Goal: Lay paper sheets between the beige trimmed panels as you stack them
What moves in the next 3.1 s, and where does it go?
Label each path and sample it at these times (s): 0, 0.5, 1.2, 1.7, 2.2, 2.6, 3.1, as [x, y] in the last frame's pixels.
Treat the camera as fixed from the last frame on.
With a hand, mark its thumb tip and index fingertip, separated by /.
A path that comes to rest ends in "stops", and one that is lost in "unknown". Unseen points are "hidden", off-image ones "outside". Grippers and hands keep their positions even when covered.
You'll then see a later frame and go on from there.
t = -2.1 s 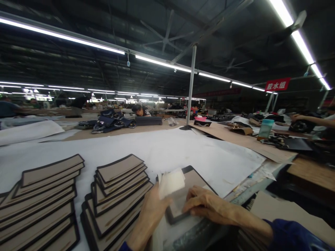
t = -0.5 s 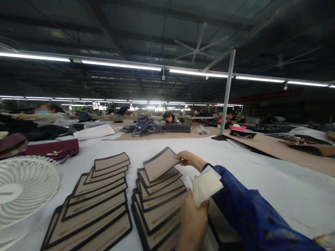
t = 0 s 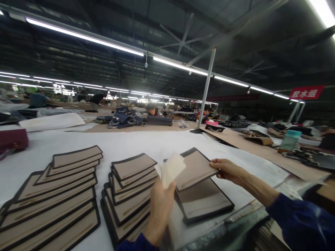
bundle of white paper sheets: [170, 173] [173, 177] [178, 186] [159, 183] [170, 185] [180, 187] [175, 183]
beige panel with black trim: [194, 169] [203, 190] [219, 196] stops
thin white paper sheet: hidden hidden hidden [182, 204] [198, 197] [199, 198] [202, 189]
left hand: [173, 180]/[171, 177] [177, 183]/[175, 183] [190, 186]/[186, 187] [167, 170]/[165, 177] unknown
right hand: [207, 163]/[210, 164] [221, 187]/[224, 186] [186, 181]/[185, 185] [192, 202]/[197, 205] [202, 176]/[203, 181] [209, 165]/[209, 172] [222, 174]/[224, 176]

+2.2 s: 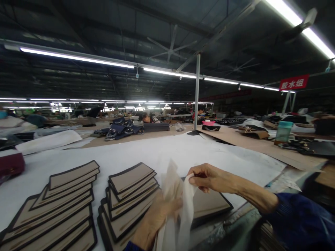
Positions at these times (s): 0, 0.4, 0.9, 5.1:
bundle of white paper sheets: [162, 193] [171, 194] [168, 190] [168, 196]
thin white paper sheet: [187, 202] [190, 202] [195, 193] hidden
right hand: [189, 180]/[192, 185] [198, 168]/[200, 175] [212, 175]/[215, 176] [143, 164]/[145, 163]

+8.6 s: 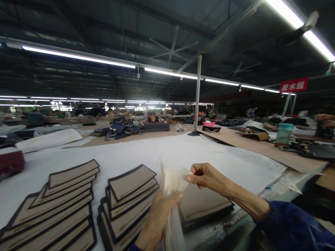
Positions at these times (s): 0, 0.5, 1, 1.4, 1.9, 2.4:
bundle of white paper sheets: [170, 192] [173, 193] [163, 188] [159, 191] [157, 199] [156, 199]
thin white paper sheet: [181, 181] [184, 185] [184, 179] [181, 188] [182, 182] [185, 179]
left hand: [180, 193]/[179, 202] [182, 197]/[179, 201] [176, 185]/[172, 193] [166, 178]/[166, 180] [162, 181]/[169, 175] [159, 183]/[164, 177]
right hand: [185, 179]/[194, 180] [188, 173]/[192, 177] [195, 167]/[205, 173] [193, 180]/[205, 186] [202, 165]/[215, 173] [209, 160]/[218, 172]

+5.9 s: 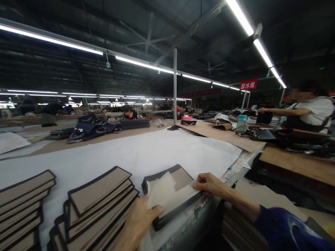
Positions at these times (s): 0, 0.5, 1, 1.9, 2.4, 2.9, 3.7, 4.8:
bundle of white paper sheets: hidden hidden [148, 191] [142, 182] [141, 181] [133, 182] [121, 204] [133, 194]
beige panel with black trim: [100, 189] [100, 189] [100, 189] [100, 189] [116, 172] [173, 176] [175, 180] [175, 180]
thin white paper sheet: [178, 197] [175, 199] [155, 211] [143, 215] [143, 215] [143, 215] hidden hidden
thin white paper sheet: hidden hidden hidden hidden hidden hidden [143, 237] [167, 184]
right hand: [193, 185]/[199, 186] [194, 183]/[197, 181] [173, 212]/[166, 206] unknown

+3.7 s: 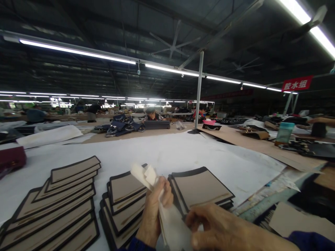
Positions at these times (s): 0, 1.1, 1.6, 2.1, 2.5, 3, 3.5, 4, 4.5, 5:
bundle of white paper sheets: [157, 194] [164, 188] [177, 186] [184, 189] [188, 192] [184, 187] [181, 188] [183, 189] stops
thin white paper sheet: [177, 229] [196, 186] [206, 192] [207, 195] [209, 196] [209, 195] [207, 196] [208, 196] [209, 197] [208, 192]
left hand: [165, 176]/[167, 184] [178, 186]/[174, 188] [185, 194]/[181, 199] [187, 198]/[186, 200] [188, 199]/[187, 204] [187, 198]/[185, 197] [186, 199]/[185, 199] [187, 201]/[187, 203] [189, 202]/[187, 191] [191, 203]/[189, 190]
right hand: [192, 238]/[194, 232] [215, 176]/[216, 183] [222, 180]/[224, 183] [222, 183]/[221, 180] [224, 184]/[222, 181] [225, 185]/[223, 182] [224, 184]/[221, 180] [225, 185]/[223, 180] [226, 186]/[224, 180] [222, 175]/[221, 169]

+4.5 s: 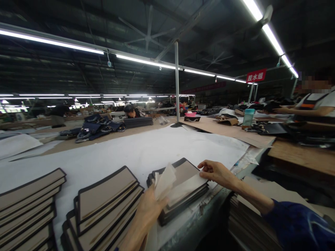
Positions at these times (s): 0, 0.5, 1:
right hand: [200, 174]/[199, 169] [196, 164]/[195, 159] [200, 172]/[198, 167]

